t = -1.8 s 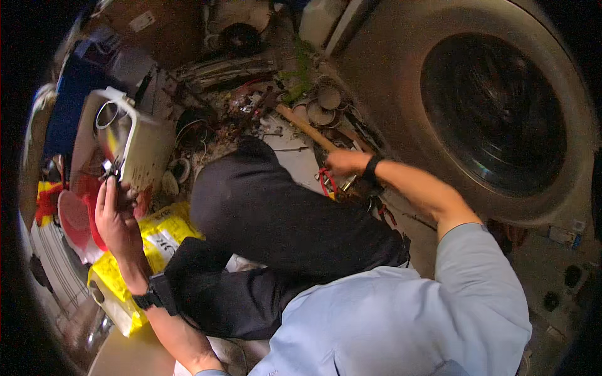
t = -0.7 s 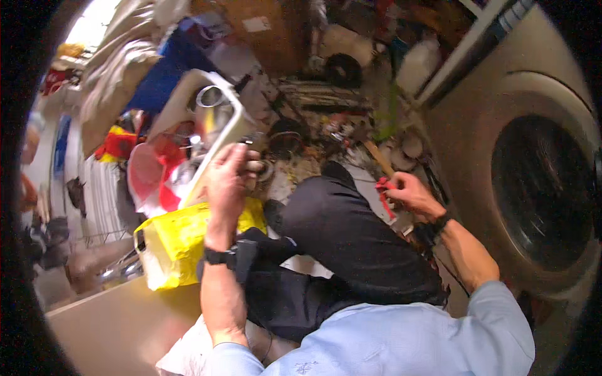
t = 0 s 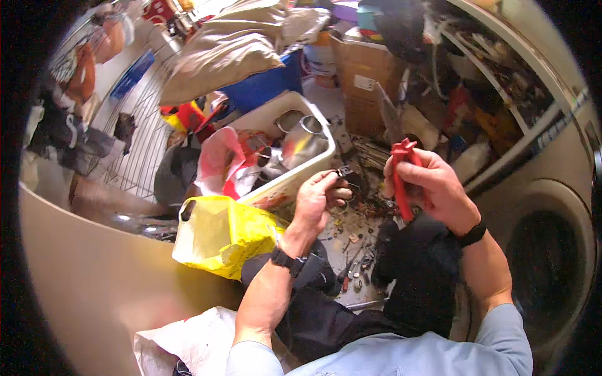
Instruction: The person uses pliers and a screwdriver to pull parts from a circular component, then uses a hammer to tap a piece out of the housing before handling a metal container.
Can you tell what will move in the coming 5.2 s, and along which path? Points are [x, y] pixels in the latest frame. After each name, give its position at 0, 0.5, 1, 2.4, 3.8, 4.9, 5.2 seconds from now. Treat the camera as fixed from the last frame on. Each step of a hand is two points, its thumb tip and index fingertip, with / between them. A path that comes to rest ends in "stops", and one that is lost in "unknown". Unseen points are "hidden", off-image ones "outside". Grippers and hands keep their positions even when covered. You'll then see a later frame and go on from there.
red-handled long-nose pliers: [403, 152] [339, 213] [342, 212] [346, 218] [345, 222] stops
small black switch part: [343, 173] [308, 179] [312, 180] [298, 195] [310, 194] [306, 191] [311, 194]
left hand: [332, 174]/[338, 173] [302, 183]/[305, 176] [311, 185]/[312, 177] [282, 186]/[300, 186] [299, 189]/[314, 184] stops
right hand: [400, 165]/[389, 167] [339, 222]/[335, 228] [342, 222]/[340, 231] [347, 227]/[354, 226] [347, 233]/[350, 240] stops

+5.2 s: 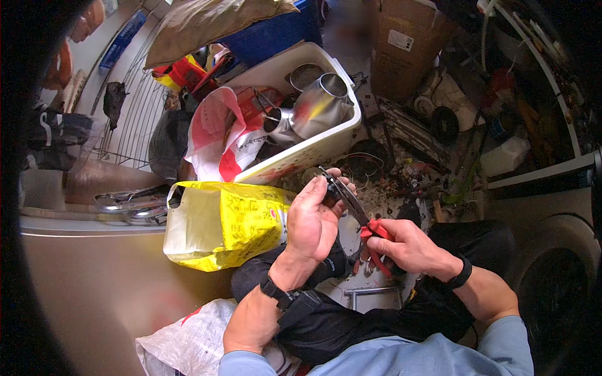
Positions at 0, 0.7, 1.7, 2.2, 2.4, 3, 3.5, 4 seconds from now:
red-handled long-nose pliers: [371, 230] [372, 226] [368, 233] [363, 235] [364, 235] [374, 242] [364, 220] [373, 233]
small black switch part: [331, 185] [331, 184] [321, 179] [324, 179] [328, 181] [327, 189] [320, 191] [320, 189]
left hand: [317, 178]/[336, 172] [319, 178]/[337, 172] [308, 172]/[329, 167] [311, 176]/[330, 167] [315, 177]/[334, 170] [310, 177]/[343, 170] [311, 168]/[328, 161] [307, 170]/[341, 171]
right hand: [370, 240]/[368, 246] [369, 236]/[369, 247] [368, 243]/[366, 255] [366, 247]/[359, 256] [367, 244]/[359, 257] [381, 244]/[377, 267] [365, 228]/[376, 224] [374, 244]/[374, 254]

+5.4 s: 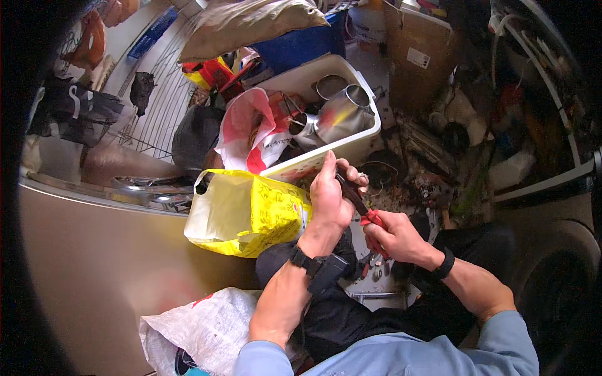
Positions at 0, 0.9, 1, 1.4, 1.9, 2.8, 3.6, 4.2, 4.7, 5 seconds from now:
red-handled long-nose pliers: [370, 218] [377, 221] [377, 224] [380, 229] [389, 226] [469, 162] [494, 164] [495, 169] [492, 174] [489, 175]
small black switch part: [340, 180] [327, 179] [328, 179] [336, 178] [343, 179] [381, 195] hidden hidden hidden hidden
left hand: [324, 152]/[341, 165] [318, 160]/[333, 163] [319, 160]/[336, 162] [319, 157]/[353, 152] [329, 160]/[364, 151] [384, 194]/[391, 180] [371, 221]/[372, 220] [389, 212]/[386, 207] [377, 195]/[376, 186] [377, 187]/[378, 181]
right hand: [367, 227]/[372, 230] [376, 228]/[378, 229] [377, 231]/[378, 235] [379, 238]/[376, 240] [388, 237]/[387, 242] [463, 171]/[454, 176] [488, 171]/[479, 171] [489, 175]/[480, 173] [484, 180]/[478, 180] [482, 181]/[476, 181]

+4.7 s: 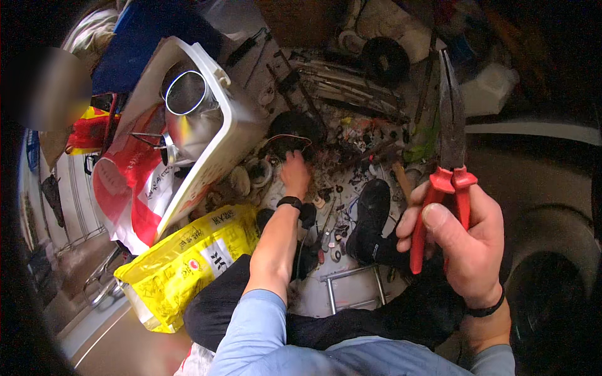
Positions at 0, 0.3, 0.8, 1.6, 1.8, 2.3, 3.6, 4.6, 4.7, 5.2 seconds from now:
red-handled long-nose pliers: [451, 180] [444, 187] [441, 172] [368, 139] [379, 135] [409, 157] [249, 237] [512, 371] [436, 189] [451, 147]
black round kettle base: [294, 135] [291, 132] [296, 137] [315, 151] [326, 145] [265, 207] outside hidden hidden hidden
left hand: [301, 166]/[297, 156] [295, 159]/[295, 152] [274, 160]/[274, 157] [272, 182]/[276, 169] [265, 179]/[266, 167] [198, 223]/[227, 195] outside [136, 314]/[115, 279] [159, 250]/[149, 215] [255, 197]/[252, 189]
right hand: [430, 206]/[418, 195] [423, 215]/[412, 203] [416, 206]/[409, 198] [351, 170]/[367, 151] [365, 158]/[383, 136] [355, 214]/[374, 188] [237, 250]/[247, 239] outside/[304, 308] [388, 244]/[359, 190] [426, 177]/[415, 159]

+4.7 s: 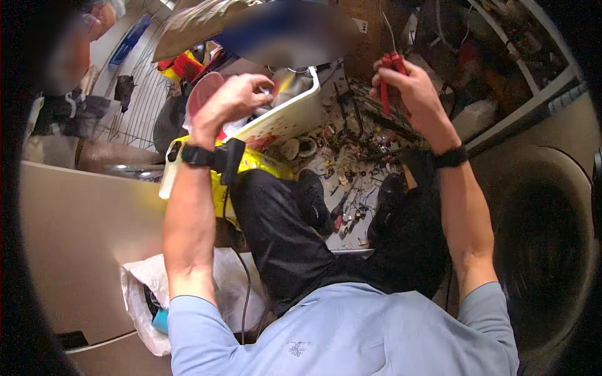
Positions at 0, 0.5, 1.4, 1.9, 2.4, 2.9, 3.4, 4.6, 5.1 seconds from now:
red-handled long-nose pliers: [391, 62] [408, 78] [400, 88] [383, 105] [367, 108] [353, 116] [349, 125] [342, 152] [337, 156]
white circular housing with black center: [306, 147] [306, 147] [314, 140] [337, 112] [335, 115] [320, 119] [310, 126] [288, 128] [295, 127]
left hand: [270, 101]/[271, 89] [294, 167]/[293, 162] [309, 155]/[303, 135] [336, 136]/[329, 108] [341, 151]/[316, 98] [297, 108]/[328, 103] [298, 120]/[318, 111] [274, 122]/[289, 113] [282, 122]/[295, 114]
right hand: [382, 71]/[377, 68] [399, 84]/[398, 86] [391, 97]/[391, 98] [373, 116]/[384, 120] [352, 120]/[358, 119] [338, 128]/[340, 124] [343, 140]/[352, 131] [354, 160]/[347, 149] [349, 164]/[346, 153]

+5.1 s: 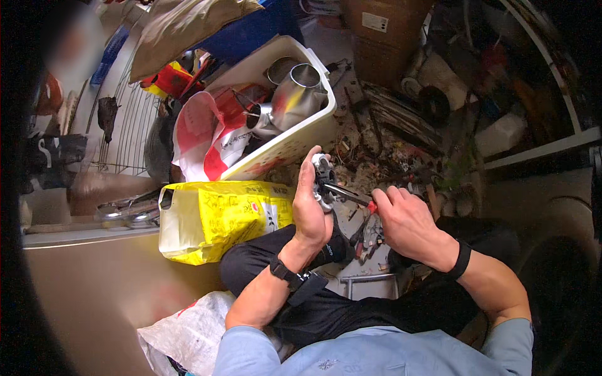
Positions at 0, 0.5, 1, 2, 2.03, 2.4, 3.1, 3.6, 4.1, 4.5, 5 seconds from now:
red-handled long-nose pliers: [372, 206] [373, 206] [374, 207] [382, 200] [384, 199] [384, 201] [376, 214] [381, 215] [390, 212] [388, 217] [385, 218]
white circular housing with black center: [323, 181] [322, 177] [325, 173] [334, 167] [336, 168] [331, 185] [330, 202] [334, 199] [337, 200] [350, 207] [347, 210]
left hand: [301, 164]/[316, 149] [346, 185]/[315, 151] [339, 186]/[325, 153] [337, 192]/[319, 142] [337, 192]/[319, 143] [314, 172]/[325, 151] [318, 181]/[337, 177] [321, 182]/[337, 172] [315, 176]/[345, 170] [333, 182]/[365, 181] [335, 181]/[363, 182]
right hand: [386, 214]/[383, 203] [382, 215]/[383, 207] [379, 216]/[378, 205] [377, 213]/[379, 204] [377, 213]/[379, 205] [384, 204]/[383, 196] [392, 215]/[390, 201] [395, 215]/[392, 196] [406, 227]/[399, 213] [402, 228]/[398, 215] [388, 229]/[389, 218]

